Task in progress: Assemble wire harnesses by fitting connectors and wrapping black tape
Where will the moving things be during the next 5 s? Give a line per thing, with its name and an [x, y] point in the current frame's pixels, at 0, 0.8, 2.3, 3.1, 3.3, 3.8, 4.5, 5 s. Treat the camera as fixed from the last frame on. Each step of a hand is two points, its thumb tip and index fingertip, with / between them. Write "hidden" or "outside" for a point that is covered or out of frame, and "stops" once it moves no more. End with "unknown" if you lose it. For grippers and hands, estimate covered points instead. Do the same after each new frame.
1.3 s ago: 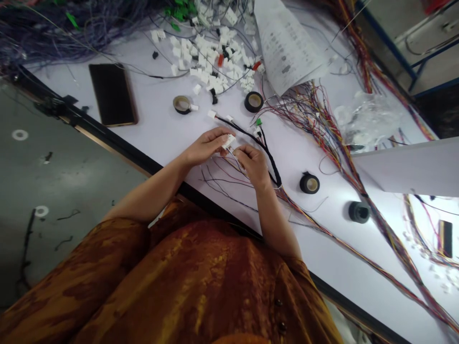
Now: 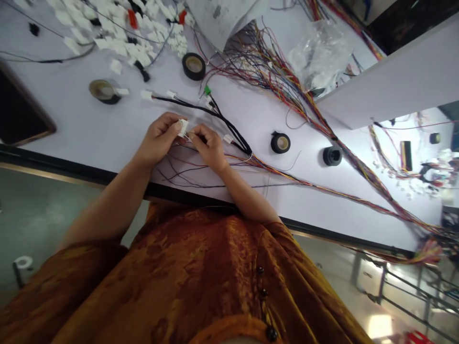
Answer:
white multi-pin connector: [183, 128] [186, 130] [174, 122] [174, 122] [173, 118] [174, 119] [176, 120] [181, 122]
multicoloured wire harness with black taped branches: [251, 159] [252, 158] [256, 155] [249, 149] [243, 145] [244, 150] stops
left hand: [186, 125]/[188, 123] [188, 126]/[189, 125] [173, 118]/[174, 117] [170, 114]/[175, 113] [169, 114]/[176, 113] [170, 112]/[178, 113] [175, 113]/[181, 115] [183, 119]/[186, 120]
right hand: [187, 127]/[192, 141] [188, 129]/[192, 140] [277, 162]/[274, 162] [172, 112]/[177, 116] [178, 107]/[182, 111] [189, 121]/[192, 130] [193, 127]/[196, 134] [192, 129]/[194, 137]

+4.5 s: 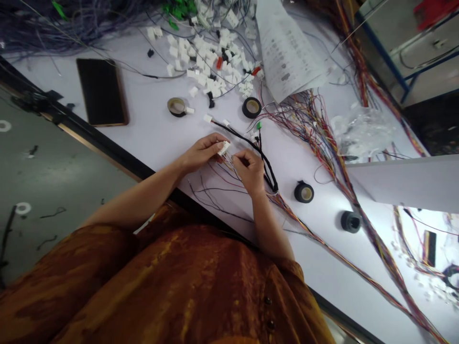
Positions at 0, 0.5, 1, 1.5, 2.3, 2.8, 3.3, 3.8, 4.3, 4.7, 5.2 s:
white multi-pin connector: [224, 148] [227, 151] [229, 155] [228, 153] [226, 140] [228, 139] stops
left hand: [227, 145]/[229, 145] [231, 150]/[231, 149] [233, 153]/[231, 153] [233, 153]/[234, 149] [227, 135]/[230, 135] [232, 135]/[233, 135] [231, 132]/[232, 133] stops
right hand: [235, 157]/[235, 164] [233, 158]/[231, 164] [232, 158]/[231, 165] [231, 159]/[232, 166] [244, 190]/[242, 192] [224, 181]/[220, 182] [241, 169]/[235, 167] [279, 144]/[277, 153] [280, 146]/[281, 153] [272, 142]/[269, 152] [220, 179]/[218, 181]

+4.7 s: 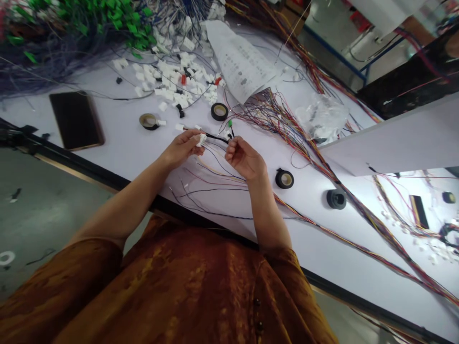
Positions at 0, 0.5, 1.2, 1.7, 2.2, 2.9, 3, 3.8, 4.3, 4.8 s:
multicoloured wire harness with black taped branches: [258, 189] [257, 184] [260, 186] [264, 186] [258, 185] [261, 191] [261, 191] [256, 181] stops
right hand: [236, 134]/[236, 144] [200, 179]/[199, 182] [273, 145]/[273, 146] [281, 153]/[283, 153] [198, 182]/[202, 181] [239, 142]/[242, 155] [239, 143]/[242, 154] [212, 146]/[211, 148] [209, 153]/[212, 159] [210, 150]/[210, 155]

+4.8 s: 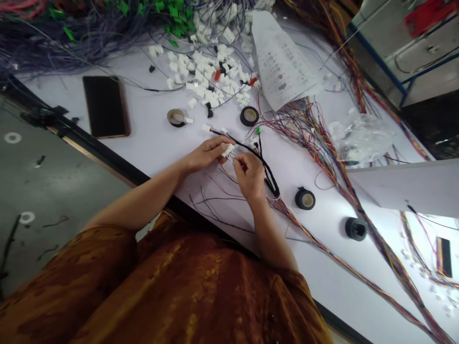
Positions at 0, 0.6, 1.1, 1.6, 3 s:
left hand: [231, 146]/[235, 146] [234, 153]/[236, 152] [236, 157]/[238, 155] [230, 143]/[230, 144] [231, 145]/[233, 146]
right hand: [236, 159]/[234, 166] [235, 161]/[233, 169] [234, 162]/[234, 169] [259, 184]/[257, 187] [277, 247]/[273, 240]

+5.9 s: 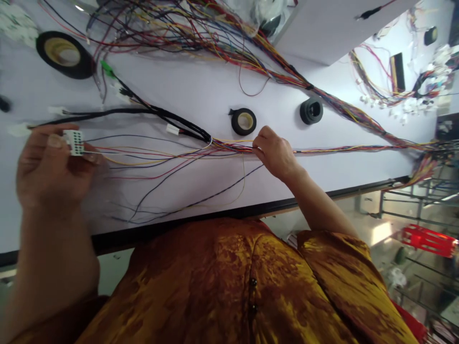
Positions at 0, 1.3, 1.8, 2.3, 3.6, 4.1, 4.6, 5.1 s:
white multi-pin connector: hidden [80, 143] [73, 144] [69, 144] [68, 143] [69, 143] [91, 144] [91, 146]
multicoloured wire harness with black taped branches: [212, 144] [214, 149] [212, 146] [198, 153] [183, 147] stops
right hand: [255, 148]/[252, 151] [325, 131]/[313, 156] [352, 114]/[346, 149] [147, 107]/[165, 129] [94, 143]/[106, 150] [93, 146]/[106, 154] [103, 149]/[117, 154] [101, 149]/[116, 154]

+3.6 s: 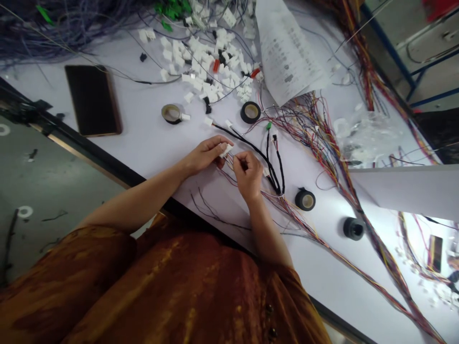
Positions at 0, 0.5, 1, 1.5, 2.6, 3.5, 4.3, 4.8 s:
multicoloured wire harness with black taped branches: [282, 199] [281, 198] [282, 199] [281, 198] [284, 202] [286, 212] [288, 212] [283, 213]
black tape roll: [306, 200] [306, 200] [306, 200] [306, 200] [306, 200] [291, 183] [239, 176] [231, 182]
left hand: [231, 145]/[233, 147] [231, 146]/[231, 149] [233, 156]/[236, 154] [234, 156]/[236, 155] [230, 165]/[229, 159] [233, 164]/[225, 167] [237, 163]/[228, 157] [235, 158]/[223, 156]
right hand: [235, 158]/[235, 164] [234, 159]/[234, 166] [234, 162]/[235, 168] [233, 162]/[234, 168] [231, 167]/[229, 169] [295, 184]/[297, 176] [240, 182]/[241, 176] [232, 206]/[230, 190]

